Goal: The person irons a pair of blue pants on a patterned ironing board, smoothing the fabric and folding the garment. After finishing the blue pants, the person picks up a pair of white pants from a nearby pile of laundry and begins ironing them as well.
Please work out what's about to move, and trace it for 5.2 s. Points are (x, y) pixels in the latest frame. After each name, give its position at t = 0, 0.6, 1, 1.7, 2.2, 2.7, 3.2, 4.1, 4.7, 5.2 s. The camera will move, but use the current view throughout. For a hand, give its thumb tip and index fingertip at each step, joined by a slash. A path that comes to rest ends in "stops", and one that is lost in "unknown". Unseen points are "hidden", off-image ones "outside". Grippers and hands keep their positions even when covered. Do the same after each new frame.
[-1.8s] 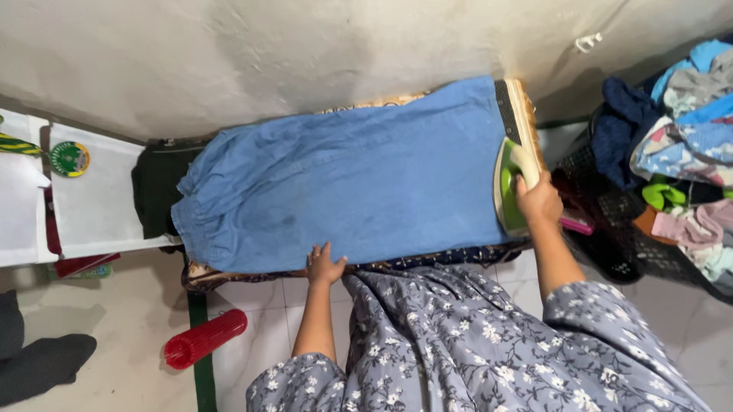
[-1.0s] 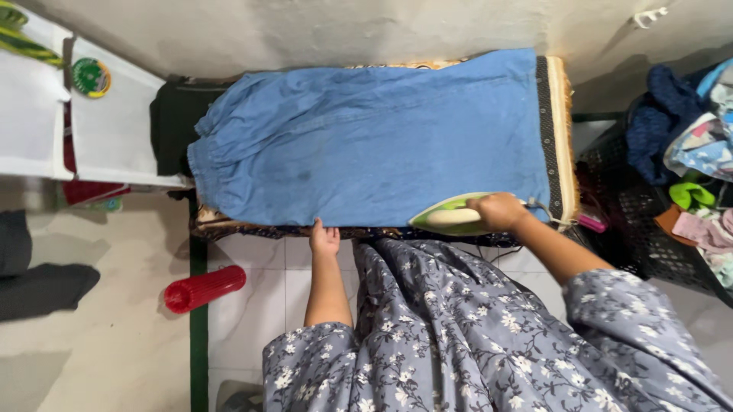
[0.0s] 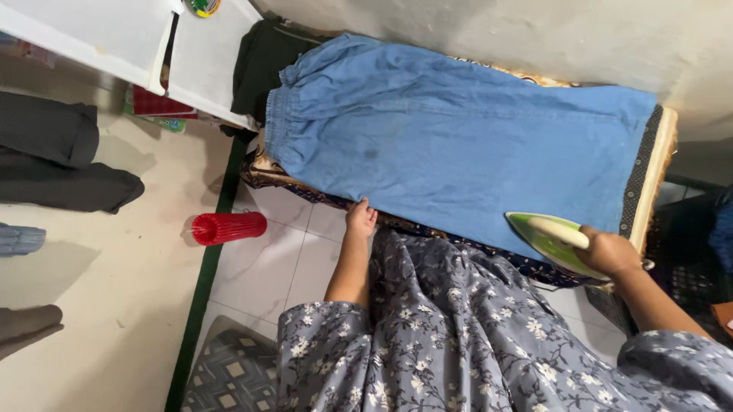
green and cream iron: (557, 243) (438, 218) (471, 217) (496, 213) (418, 198) (415, 188) (506, 190) (515, 190) (427, 164) (479, 177)
blue denim pants: (449, 149) (444, 145) (451, 146) (457, 146) (461, 148) (462, 146) (465, 149) (448, 154) stops
left hand: (366, 192)/(364, 191) (341, 185)/(336, 185) (330, 175)/(334, 178) (314, 177)/(315, 178) (309, 177)/(318, 177) (304, 165)/(317, 166) (294, 170)/(309, 169) (303, 183)/(283, 181) (392, 224)/(387, 200) (385, 212)/(373, 190)
right hand: (571, 249)/(574, 235) (452, 224)/(456, 208) (482, 225)/(490, 212) (505, 221)/(513, 204) (428, 205)/(433, 189) (420, 197)/(425, 177) (519, 197)/(525, 184) (529, 199)/(533, 187) (438, 165)/(440, 154) (484, 184)/(488, 164)

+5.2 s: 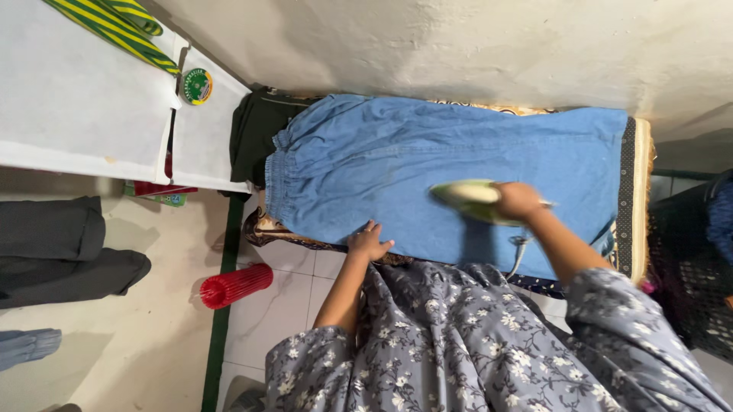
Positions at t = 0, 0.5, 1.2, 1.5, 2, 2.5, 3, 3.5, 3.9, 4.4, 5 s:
green and cream iron: (479, 200) (443, 170) (506, 185) (504, 239) (569, 244) (625, 242) (604, 209) (574, 239) (566, 221) (560, 192) (513, 189)
left hand: (392, 244)/(378, 223) (388, 248)/(379, 224) (385, 247)/(378, 223) (397, 239)/(381, 222) (429, 246)/(414, 224) (430, 251)/(414, 225) (429, 251)/(412, 227) (429, 249)/(412, 224) (430, 251)/(413, 226) (428, 252)/(413, 226) (413, 256)/(403, 227)
right hand: (485, 207)/(486, 187) (454, 170)/(455, 163) (512, 195)/(523, 190) (521, 251)/(526, 240) (574, 236)/(593, 245) (634, 234)/(653, 246) (609, 205)/(629, 213) (582, 241)/(599, 239) (570, 218)/(587, 220) (563, 191)/(582, 189) (517, 190)/(534, 186)

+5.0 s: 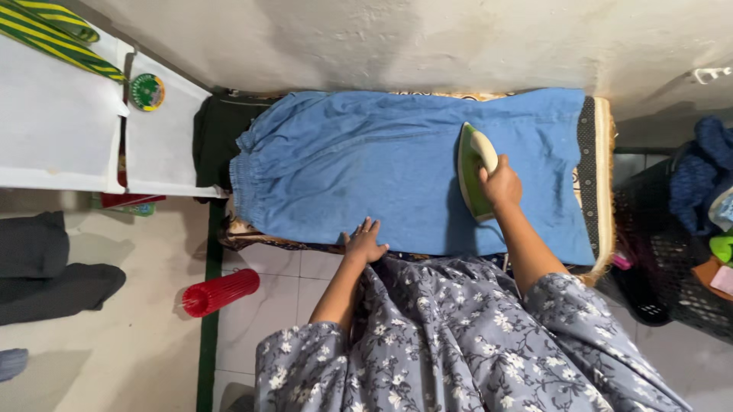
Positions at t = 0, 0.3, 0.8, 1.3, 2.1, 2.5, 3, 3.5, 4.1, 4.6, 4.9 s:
green and cream iron: (478, 171) (438, 208) (406, 188) (384, 164) (418, 201) (496, 181) (566, 174) (579, 225) (587, 246) (608, 228) (613, 212)
blue denim pants: (407, 174) (407, 174) (407, 174) (407, 174) (407, 174) (407, 174) (407, 174) (407, 174) (407, 174) (422, 162) (417, 164)
left hand: (387, 246)/(375, 219) (338, 237)/(323, 212) (317, 247)/(301, 210) (319, 246)/(311, 207) (319, 243)/(310, 204) (332, 244)/(314, 204) (394, 246)/(391, 199) unknown
right hand: (482, 170)/(499, 165) (441, 217)/(457, 206) (414, 188)/(428, 179) (389, 164)/(404, 155) (425, 204)/(439, 191) (504, 182)/(521, 181) (566, 182)/(586, 178) (578, 228)/(598, 224) (588, 249)/(608, 244) (610, 225)/(627, 228) (609, 209)/(630, 211)

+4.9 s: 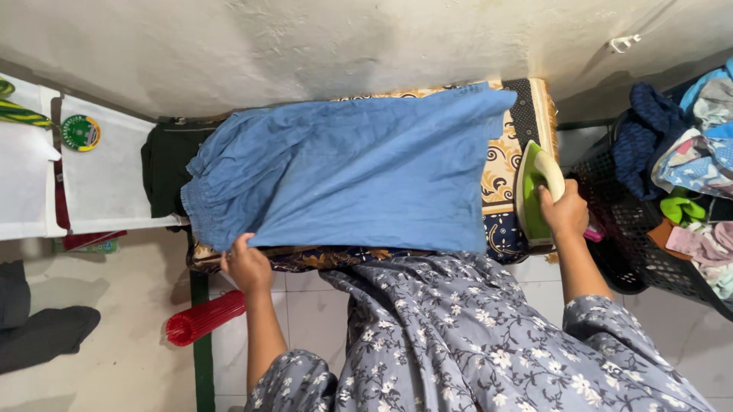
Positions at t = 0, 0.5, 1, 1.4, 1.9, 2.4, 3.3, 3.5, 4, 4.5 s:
green and cream iron: (539, 192) (522, 207) (443, 228) stops
blue denim pants: (349, 174) (348, 183) (341, 186) (337, 185) (354, 190) (334, 208) (355, 194) (357, 192) (351, 191) (354, 197)
left hand: (251, 248)/(251, 234) (275, 234)/(269, 228) (278, 231)/(269, 228) (269, 256)/(272, 243) (218, 277)/(216, 256) (154, 288)/(139, 277) (230, 237)/(233, 250) (235, 235)/(251, 245) (201, 252)/(211, 244) (188, 264)/(199, 257)
right hand: (541, 189)/(561, 189) (537, 191)/(559, 187) (444, 243)/(434, 225) (496, 213)/(495, 211) (567, 211)/(562, 205) (568, 211)/(564, 205) (478, 222)/(504, 225) (482, 224)/(522, 225) (519, 200)/(533, 201) (543, 202)/(552, 202)

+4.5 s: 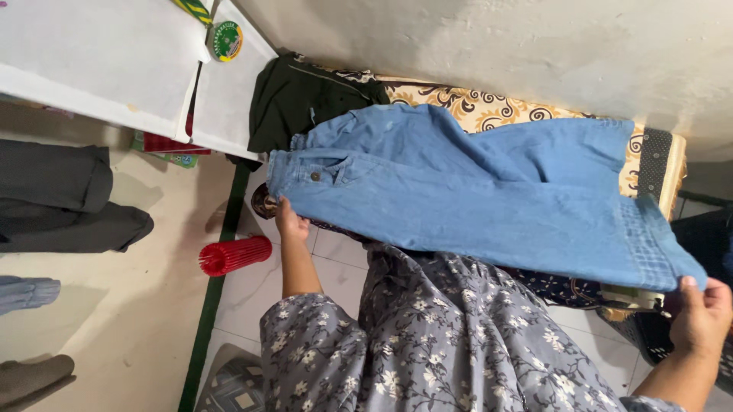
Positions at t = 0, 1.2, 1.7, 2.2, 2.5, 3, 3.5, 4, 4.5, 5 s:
green and cream iron: (632, 298) (632, 298) (632, 298) (632, 298) (632, 298) (672, 250) (725, 265) (698, 257) (658, 249) (616, 252)
blue denim pants: (470, 192) (539, 95) (474, 180) (459, 190) stops
left hand: (280, 195)/(287, 192) (225, 1)/outside (285, 168)/(286, 170) (283, 201)/(280, 202) (290, 204)/(277, 208) (378, 218)/(364, 194) (397, 235)/(390, 196) (410, 242)/(393, 197) (417, 235)/(393, 202) (412, 229)/(392, 204)
right hand: (686, 271)/(695, 274) outside (653, 292)/(664, 288) (606, 308)/(603, 291) (593, 283)/(598, 285) (634, 268)/(668, 269) (665, 296)/(691, 302) (638, 263)/(663, 275) (596, 259)/(617, 258) (571, 259)/(591, 255)

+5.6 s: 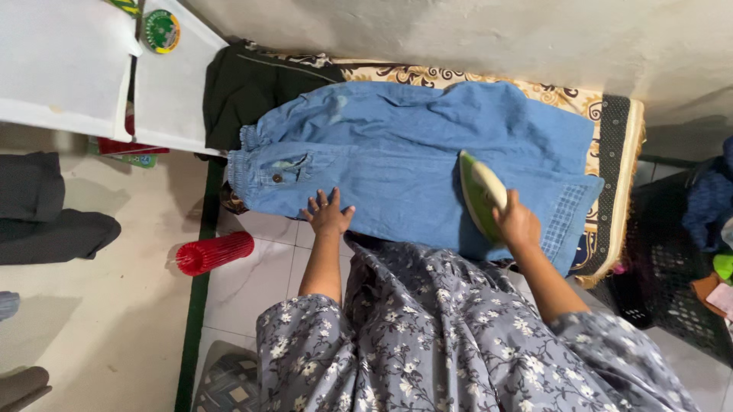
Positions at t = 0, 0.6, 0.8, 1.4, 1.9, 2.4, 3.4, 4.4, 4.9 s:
green and cream iron: (484, 196) (450, 173) (421, 203) (411, 213) (338, 212) (425, 191) (369, 176) (503, 193) (587, 212)
blue denim pants: (418, 166) (418, 166) (418, 166) (432, 160) (436, 163) (440, 160) (441, 160) (437, 165) (425, 161)
left hand: (353, 208)/(335, 187) (337, 206)/(319, 187) (317, 198)/(299, 187) (278, 192)/(282, 197) (274, 195)/(271, 193) (319, 198)/(316, 202) (332, 202)/(325, 205) (326, 204)/(313, 208) (406, 203)/(392, 172)
right hand: (493, 209)/(506, 194) (463, 186)/(474, 171) (445, 213)/(447, 191) (438, 218)/(436, 199) (360, 216)/(357, 203) (447, 198)/(452, 183) (390, 176)/(393, 172) (514, 208)/(524, 202) (581, 227)/(601, 228)

